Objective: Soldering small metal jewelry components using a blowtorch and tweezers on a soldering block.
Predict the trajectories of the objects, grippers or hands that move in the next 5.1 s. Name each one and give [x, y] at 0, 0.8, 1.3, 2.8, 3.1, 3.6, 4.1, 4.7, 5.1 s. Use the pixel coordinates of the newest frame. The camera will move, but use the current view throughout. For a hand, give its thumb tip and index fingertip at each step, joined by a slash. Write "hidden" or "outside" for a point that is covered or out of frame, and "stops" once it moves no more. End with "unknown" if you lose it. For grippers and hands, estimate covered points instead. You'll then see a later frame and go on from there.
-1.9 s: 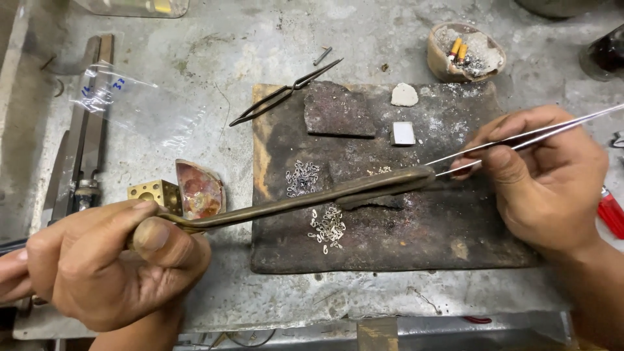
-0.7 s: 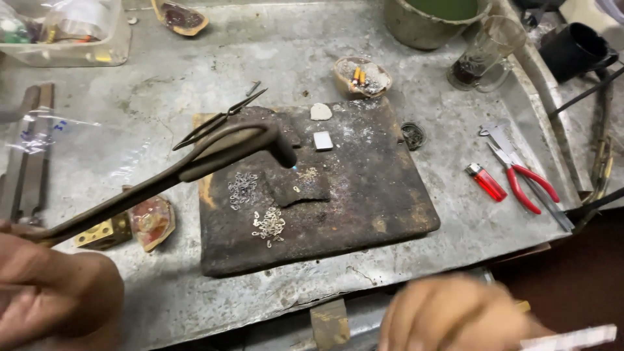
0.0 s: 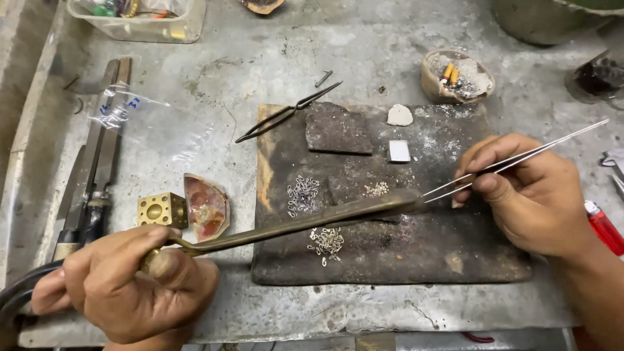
brass blowtorch: [263, 234] [275, 241] [273, 241] [271, 238] [271, 238] [271, 238] [273, 242] [272, 230] [271, 230]
long steel tweezers: [515, 160] [501, 158] stops
left hand: [160, 246]/[148, 233] [172, 256]/[161, 234] [163, 258]/[151, 239] [150, 249]/[151, 235] [150, 247]/[150, 234] [153, 245]/[157, 231] [158, 245]/[159, 233] [157, 241]/[156, 228] [157, 239]/[159, 229]
right hand: [477, 181]/[474, 171] [469, 182]/[464, 171] stops

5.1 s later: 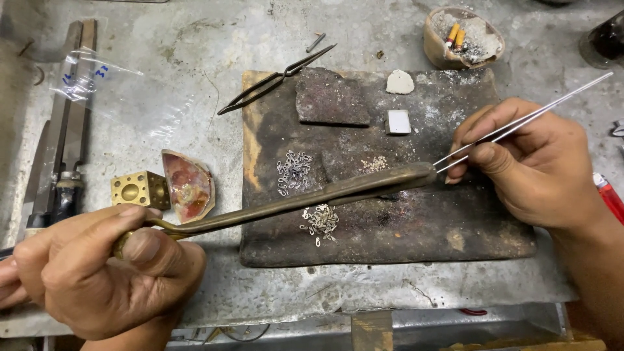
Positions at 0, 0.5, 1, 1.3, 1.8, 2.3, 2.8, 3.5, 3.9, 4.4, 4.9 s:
brass blowtorch: [261, 211] [262, 210] [265, 218] [265, 218] [267, 221] [265, 214] [268, 220] [274, 226] [235, 212] [237, 211] [240, 208]
long steel tweezers: [515, 125] [515, 125] [515, 124] [515, 125] [514, 125] [516, 123] [518, 125] [513, 129] [522, 107] [518, 101] [517, 102]
left hand: [130, 223]/[133, 211] [131, 223]/[132, 211] [137, 226]/[139, 214] [139, 227]/[140, 215] [140, 229]/[142, 213] [140, 222]/[141, 212] [143, 229]/[141, 213] [146, 248]/[140, 224] [71, 249]/[76, 227] [69, 251]/[81, 222] [79, 245]/[86, 223]
right hand: [476, 152]/[472, 141] [476, 152]/[474, 141] [478, 152]/[474, 142] [478, 153]/[473, 144] [477, 153]/[473, 142] [476, 152]/[473, 140] [478, 153]/[475, 142] [478, 152]/[479, 141] [500, 116]/[501, 111] [481, 106]/[488, 105] [478, 107]/[487, 106]

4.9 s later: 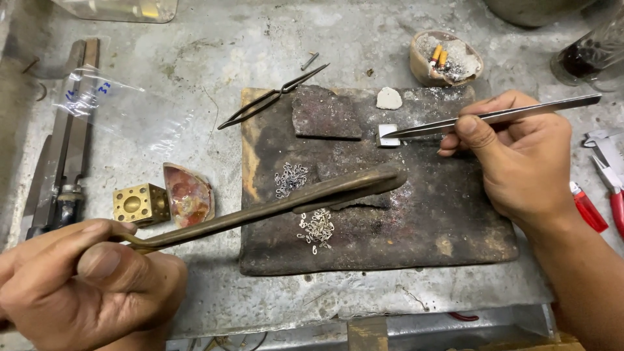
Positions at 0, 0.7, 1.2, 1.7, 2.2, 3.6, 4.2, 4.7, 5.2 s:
brass blowtorch: [239, 217] [240, 209] [262, 227] [256, 231] [254, 230] [259, 225] [259, 223] [260, 228] [237, 212]
long steel tweezers: [492, 117] [478, 138] [468, 144] stops
left hand: [90, 254]/[92, 234] [100, 228]/[115, 221] [134, 242]/[131, 229] [129, 241]/[132, 232] [131, 242]/[132, 231] [135, 241]/[129, 223] [139, 241]/[134, 223] [134, 241]/[131, 229] [106, 237]/[117, 232]
right hand: [458, 121]/[467, 121] [452, 146]/[452, 147] [445, 147]/[445, 153] [442, 147]/[446, 156] [441, 149]/[441, 154] stops

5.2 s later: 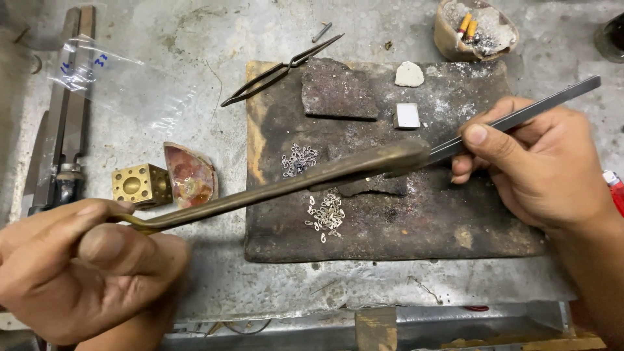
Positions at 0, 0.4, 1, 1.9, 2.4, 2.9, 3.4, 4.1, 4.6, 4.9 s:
brass blowtorch: [244, 198] [237, 194] [238, 196] [235, 191] [213, 195] [228, 193] [236, 190] [244, 205] [248, 202] [248, 208]
long steel tweezers: [497, 127] [498, 125] [541, 110] [543, 111] [513, 261] [437, 270] [441, 265] [434, 260] stops
left hand: [100, 224]/[114, 218] [82, 218]/[91, 199] [76, 227]/[85, 205] [79, 198]/[122, 245] [104, 192]/[130, 206] [117, 193]/[131, 206] [131, 191]/[135, 194] [116, 211]/[111, 198] [124, 207]/[121, 199] [121, 210]/[117, 203]
right hand: [472, 132]/[467, 138] [473, 128]/[471, 133] [497, 106]/[510, 113] [510, 109]/[519, 114] [481, 258]/[488, 239] [444, 283]/[430, 252] [470, 284]/[442, 248] [448, 277]/[437, 242] [438, 263]/[438, 244] [438, 265]/[438, 245]

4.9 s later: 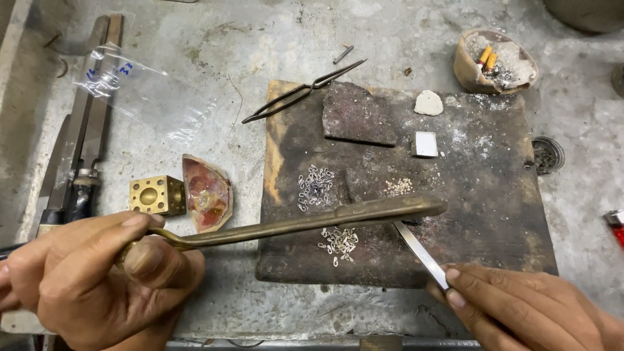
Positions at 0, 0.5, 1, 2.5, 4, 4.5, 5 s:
right hand: [454, 298]/[455, 278] [456, 305]/[457, 280] [460, 309]/[455, 279] [474, 325]/[458, 289] [472, 317]/[455, 288] [482, 327]/[455, 291] [468, 316]/[458, 288]

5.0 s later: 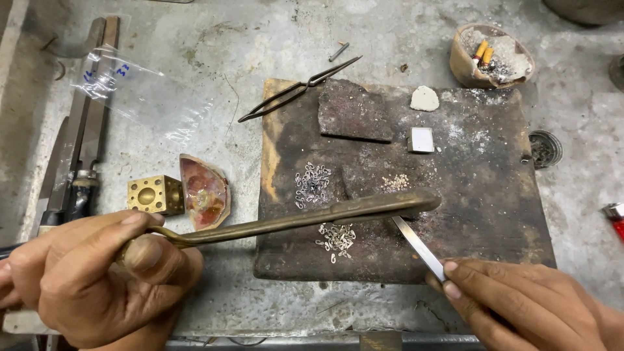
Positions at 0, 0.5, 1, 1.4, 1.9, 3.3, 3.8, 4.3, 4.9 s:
brass blowtorch: [265, 226] [264, 223] [244, 198] [236, 186] [190, 172] [171, 188] [198, 192] [245, 206] [253, 202]
long steel tweezers: [448, 283] [448, 281] [448, 281] [447, 282] [439, 288] [478, 253] [527, 260] [522, 249] [539, 241]
small metal jewelry link: hidden hidden hidden hidden hidden hidden [384, 211] [383, 197] [382, 199]
left hand: [143, 230]/[136, 217] [136, 227]/[133, 213] [80, 234]/[95, 209] [67, 226]/[110, 204] [23, 219]/[64, 205] outside/[41, 199] [23, 217]/[69, 206] [112, 203]/[123, 212] [118, 203]/[126, 207]
right hand: [463, 310]/[453, 282] [475, 321]/[450, 282] [477, 322]/[452, 279] [480, 325]/[451, 282] [468, 316]/[436, 286] [440, 260]/[449, 245] [485, 245]/[504, 247] [480, 236]/[498, 239] [500, 230]/[521, 227]

